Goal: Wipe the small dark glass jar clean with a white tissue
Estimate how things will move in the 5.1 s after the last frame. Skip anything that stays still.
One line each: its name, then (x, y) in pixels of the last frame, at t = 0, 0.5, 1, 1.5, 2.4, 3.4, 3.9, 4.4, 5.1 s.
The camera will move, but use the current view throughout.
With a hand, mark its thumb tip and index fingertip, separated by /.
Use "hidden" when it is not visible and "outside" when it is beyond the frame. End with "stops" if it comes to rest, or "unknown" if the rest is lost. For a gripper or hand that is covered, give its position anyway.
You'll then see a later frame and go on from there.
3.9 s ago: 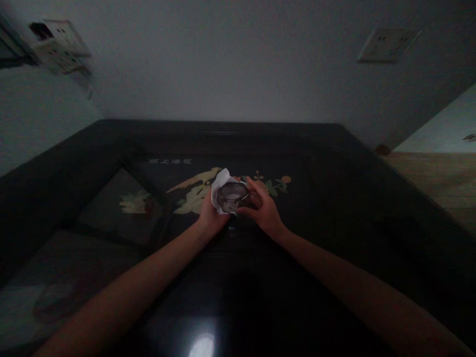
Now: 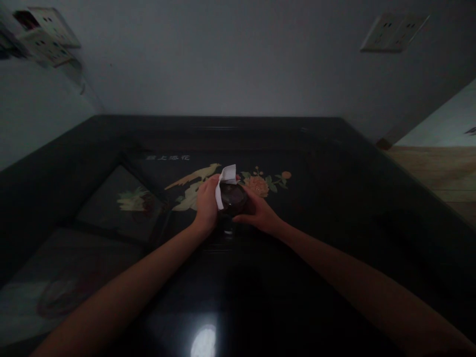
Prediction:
small dark glass jar: (234, 196) (237, 194) (240, 192) (247, 192) (245, 190) (248, 185) (252, 185) (243, 190) (245, 188)
white tissue: (224, 181) (244, 192) (229, 186) (235, 192) (232, 188) (236, 188) (241, 198) (229, 188) (231, 189)
left hand: (220, 177)/(225, 183) (237, 196)/(250, 184) (221, 175)/(234, 174) (229, 183)/(240, 176) (223, 178)/(235, 173) (233, 184)/(231, 169) (235, 189)/(234, 169) (221, 176)/(234, 173) (223, 176)/(235, 175)
right hand: (231, 221)/(230, 185) (239, 202)/(239, 188) (236, 211)/(236, 185) (237, 204)/(237, 187) (237, 204)/(237, 185) (246, 193)/(242, 182) (245, 192)/(241, 181) (238, 202)/(239, 184) (240, 200)/(241, 182)

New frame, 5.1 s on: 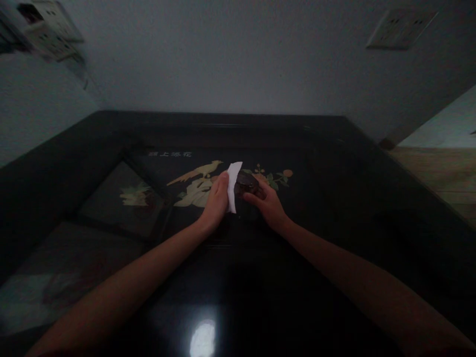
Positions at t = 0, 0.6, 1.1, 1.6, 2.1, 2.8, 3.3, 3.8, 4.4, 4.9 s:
small dark glass jar: (247, 185) (246, 186) (255, 191) (241, 192) (255, 182) (256, 193) (253, 185) (257, 194) (262, 189) (264, 192)
white tissue: (233, 185) (232, 186) (243, 190) (232, 183) (242, 186) (252, 184) (240, 179) (254, 184) stops
left hand: (225, 172)/(237, 172) (225, 171)/(238, 169) (238, 184)/(241, 166) (225, 173)/(236, 177) (239, 179)/(241, 171) (241, 198)/(254, 173) (240, 182)/(247, 178) (242, 193)/(255, 176) (250, 196)/(255, 179) (254, 201)/(258, 176)
right hand: (242, 196)/(243, 179) (241, 198)/(242, 180) (242, 196)/(242, 180) (237, 207)/(239, 180) (250, 186)/(249, 176) (255, 180)/(255, 176) (260, 182)/(254, 176) (261, 177)/(258, 175) (270, 172)/(259, 173) (272, 173)/(252, 178)

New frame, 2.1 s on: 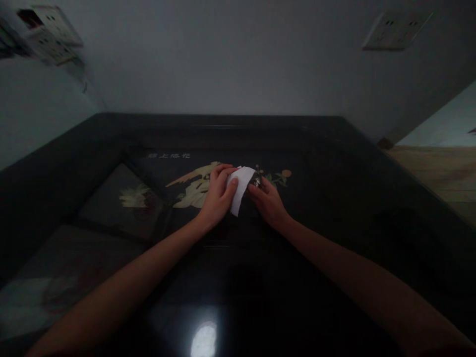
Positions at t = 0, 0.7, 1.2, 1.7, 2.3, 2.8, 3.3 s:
small dark glass jar: (253, 182) (255, 193) (251, 185) (256, 194) (260, 190) (262, 192) hidden
white tissue: (240, 186) (250, 184) (238, 179) (252, 184) (254, 184) (256, 185) (264, 196)
left hand: (237, 179)/(239, 171) (239, 198)/(252, 174) (238, 182)/(245, 178) (240, 193)/(253, 176) (248, 196)/(253, 179) (252, 201)/(256, 176) (255, 215)/(269, 183)
right hand: (248, 186)/(247, 176) (253, 181)/(253, 177) (258, 182)/(252, 176) (259, 177)/(256, 176) (268, 172)/(257, 174) (270, 173)/(250, 178) (266, 173)/(249, 177)

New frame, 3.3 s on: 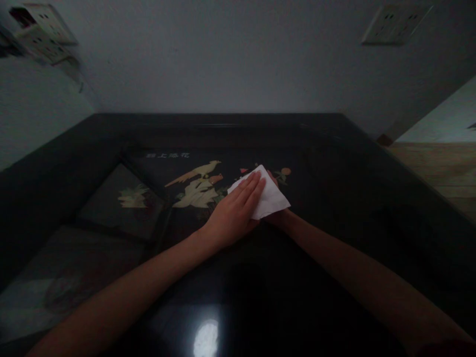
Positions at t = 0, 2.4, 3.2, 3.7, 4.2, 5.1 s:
white tissue: (264, 194) (264, 193) (258, 188) (263, 194) (261, 200) (267, 204)
left hand: (255, 213)/(269, 181) (255, 210)/(264, 181) (250, 203)/(254, 178) (252, 209)/(259, 184) (254, 214)/(255, 192) (256, 217)/(263, 192)

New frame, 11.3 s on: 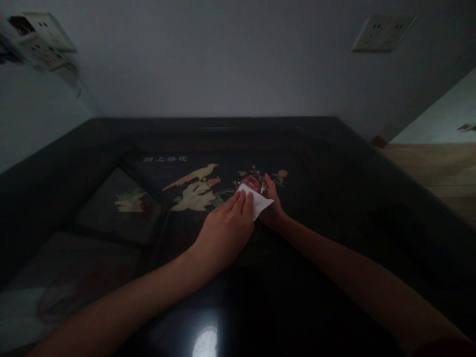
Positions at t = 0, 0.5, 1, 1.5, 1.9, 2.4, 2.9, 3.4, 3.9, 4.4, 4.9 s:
small dark glass jar: (254, 185) (254, 184) (254, 182) (254, 181) (256, 186) (255, 186) (255, 187) (282, 176) (297, 178) (291, 183) (290, 183)
white tissue: (257, 201) (252, 192) (256, 193) (263, 202) (259, 209) (262, 211) (289, 246) (292, 255) (263, 237) (266, 230) (267, 230)
left hand: (246, 216)/(251, 195) (241, 207)/(248, 184) (244, 210)/(254, 186) (247, 215)/(261, 192) (244, 221)/(254, 199) (248, 223)/(258, 200) (265, 246)/(283, 229) (264, 259)/(293, 246) (256, 221)/(266, 210) (258, 218)/(261, 199) (258, 217)/(264, 197)
right hand: (262, 173)/(248, 181) (260, 175)/(248, 181) (262, 175)/(247, 181) (261, 174)/(249, 182) (263, 174)/(249, 182) (263, 173)/(250, 182) (268, 173)/(251, 178) (297, 166)/(286, 154) (284, 184)/(291, 167) (279, 189)/(284, 170) (277, 189)/(282, 170)

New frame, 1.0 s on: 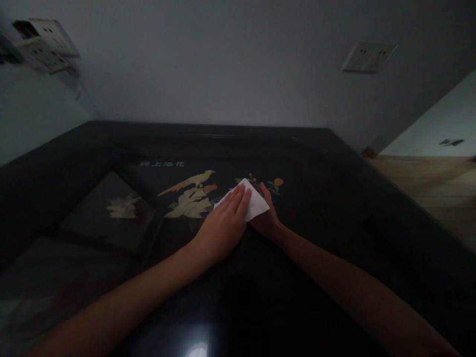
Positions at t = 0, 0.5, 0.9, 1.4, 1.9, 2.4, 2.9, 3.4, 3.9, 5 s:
small dark glass jar: (250, 190) (250, 189) (251, 193) (251, 194) (251, 195) (276, 184) (291, 187) (286, 191) stops
white tissue: (251, 200) (258, 210) (254, 217) (257, 219) (283, 255) (285, 264) (257, 245) (261, 239) (262, 238) (279, 235)
left hand: (239, 218)/(250, 194) (242, 223)/(256, 199) (239, 229)/(249, 206) (242, 231)/(253, 208) (259, 255)/(277, 238) (258, 268)/(287, 255) (251, 229)/(261, 218) (253, 226)/(256, 207) (253, 225)/(260, 205) (252, 215)/(257, 207)
right hand: (257, 183)/(243, 189) (257, 182)/(245, 189) (259, 182)/(244, 189) (258, 181)/(246, 190) (264, 181)/(247, 186) (291, 175)/(280, 163) (279, 192)/(286, 176) (274, 197)/(279, 178) (273, 197)/(277, 178) (295, 236)/(288, 223)

